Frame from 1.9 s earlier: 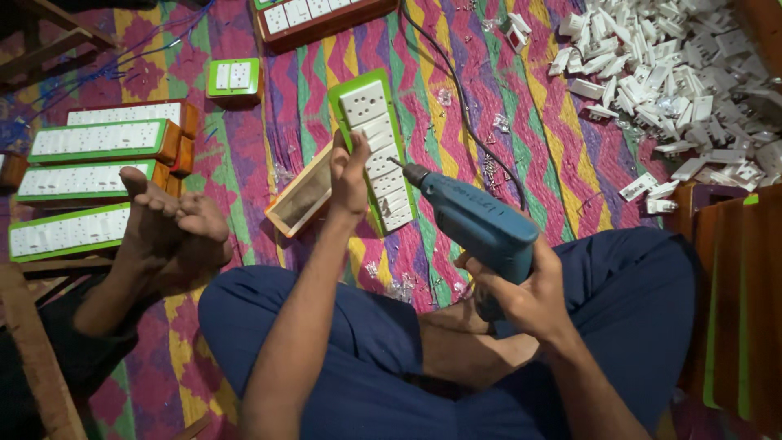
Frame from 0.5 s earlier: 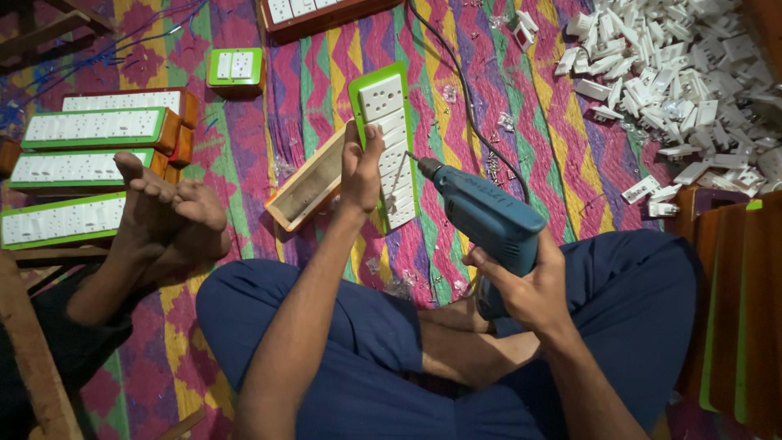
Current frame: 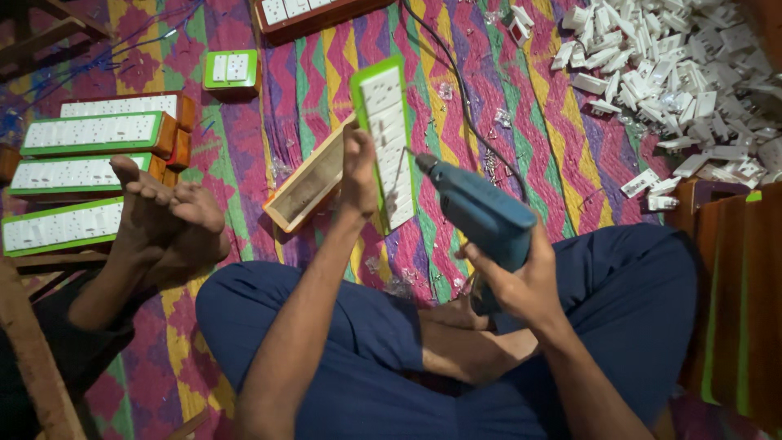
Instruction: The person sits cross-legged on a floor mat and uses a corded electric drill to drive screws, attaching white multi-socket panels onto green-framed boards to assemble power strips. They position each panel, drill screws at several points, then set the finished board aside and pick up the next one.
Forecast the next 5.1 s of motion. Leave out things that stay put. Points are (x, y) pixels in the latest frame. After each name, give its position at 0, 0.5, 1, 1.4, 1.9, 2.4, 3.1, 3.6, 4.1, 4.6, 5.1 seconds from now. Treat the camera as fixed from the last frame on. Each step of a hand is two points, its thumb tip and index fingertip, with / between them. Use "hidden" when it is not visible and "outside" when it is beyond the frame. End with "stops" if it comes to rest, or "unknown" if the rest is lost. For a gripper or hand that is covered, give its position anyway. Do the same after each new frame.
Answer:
blue corded electric drill: (481, 213) (503, 210) (501, 201) (501, 201) (501, 201) (510, 188) (508, 198) (499, 208) (498, 211) (495, 220) (498, 225)
long green-framed socket panel: (387, 144) (421, 166) (415, 184) (416, 185) (417, 186) (416, 185) (414, 180) (410, 178) (408, 184) stops
left hand: (374, 135)/(379, 126) (424, 169)/(405, 148) (421, 182)/(408, 169) (421, 183)/(405, 169) (422, 183)/(408, 170) (420, 184)/(410, 169) (418, 195)/(410, 160) (411, 194)/(402, 157) (409, 201)/(400, 178) (416, 189)/(412, 175) (412, 178)/(409, 178)
right hand: (471, 247)/(493, 212) (493, 240)/(508, 207) (499, 220)/(501, 209) (499, 220)/(500, 208) (499, 218)/(500, 209) (516, 202)/(516, 201) (508, 216)/(502, 206) (500, 225)/(498, 209) (498, 228)/(498, 212) (493, 236)/(497, 223) (491, 239)/(495, 234)

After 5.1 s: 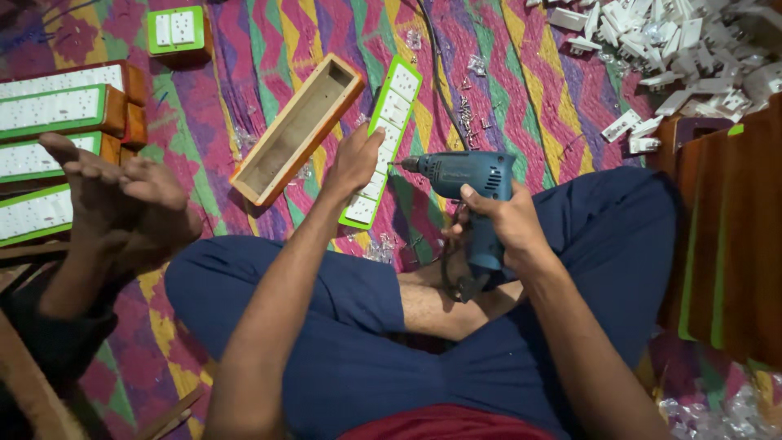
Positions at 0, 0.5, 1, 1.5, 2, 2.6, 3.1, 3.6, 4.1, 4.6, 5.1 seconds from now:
blue corded electric drill: (469, 175) (471, 179) (469, 187) (484, 183) (485, 181) (477, 184) (473, 180) (474, 173) (483, 175) (468, 186) (468, 184)
left hand: (382, 133)/(380, 135) (384, 134)/(385, 135) (387, 161)/(381, 131) (392, 167)/(380, 131) (386, 172)/(367, 158) (387, 175)/(367, 163) (382, 173)/(363, 153) (378, 162)/(365, 140) (381, 175)/(376, 134) (379, 172)/(359, 161) (377, 171)/(358, 161)
right hand: (462, 190)/(467, 185) (464, 197)/(471, 185) (462, 207)/(468, 196) (479, 197)/(474, 191) (480, 199)/(475, 191) (475, 200)/(470, 195) (470, 198)/(470, 196) (472, 191)/(468, 191) (482, 196)/(474, 191) (467, 206)/(461, 202) (467, 203)/(461, 202)

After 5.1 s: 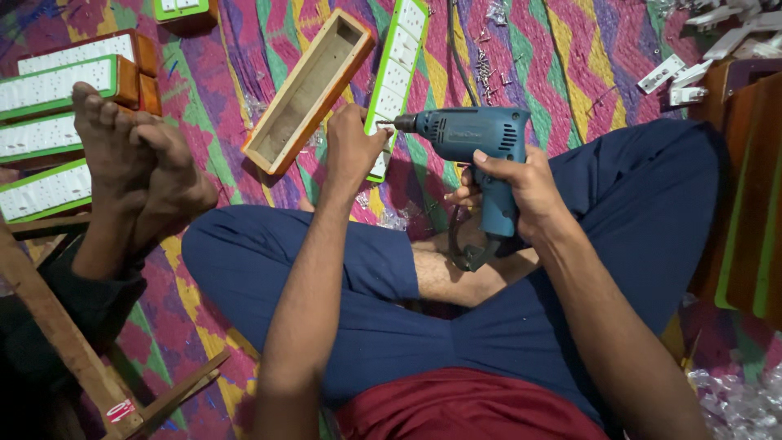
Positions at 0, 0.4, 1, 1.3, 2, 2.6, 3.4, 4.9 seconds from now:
left hand: (387, 130)/(367, 119) (387, 129)/(367, 117) (382, 124)/(364, 109) (387, 127)/(365, 105) (387, 132)/(365, 94) (387, 133)/(366, 94) (390, 135)/(368, 97) (382, 135)/(376, 111)
right hand: (478, 155)/(472, 155) (477, 155)/(471, 154) (463, 160)/(465, 158) (472, 155)/(469, 152) (477, 152)/(474, 151) (474, 152)/(473, 152) (477, 157)/(474, 158) (460, 168)/(465, 168)

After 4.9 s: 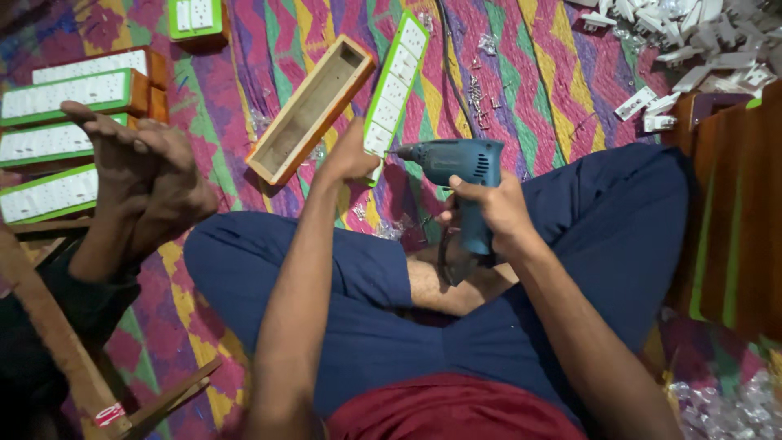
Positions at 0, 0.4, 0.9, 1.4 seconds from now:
left hand: (380, 151)/(374, 129) (372, 157)/(357, 141) stops

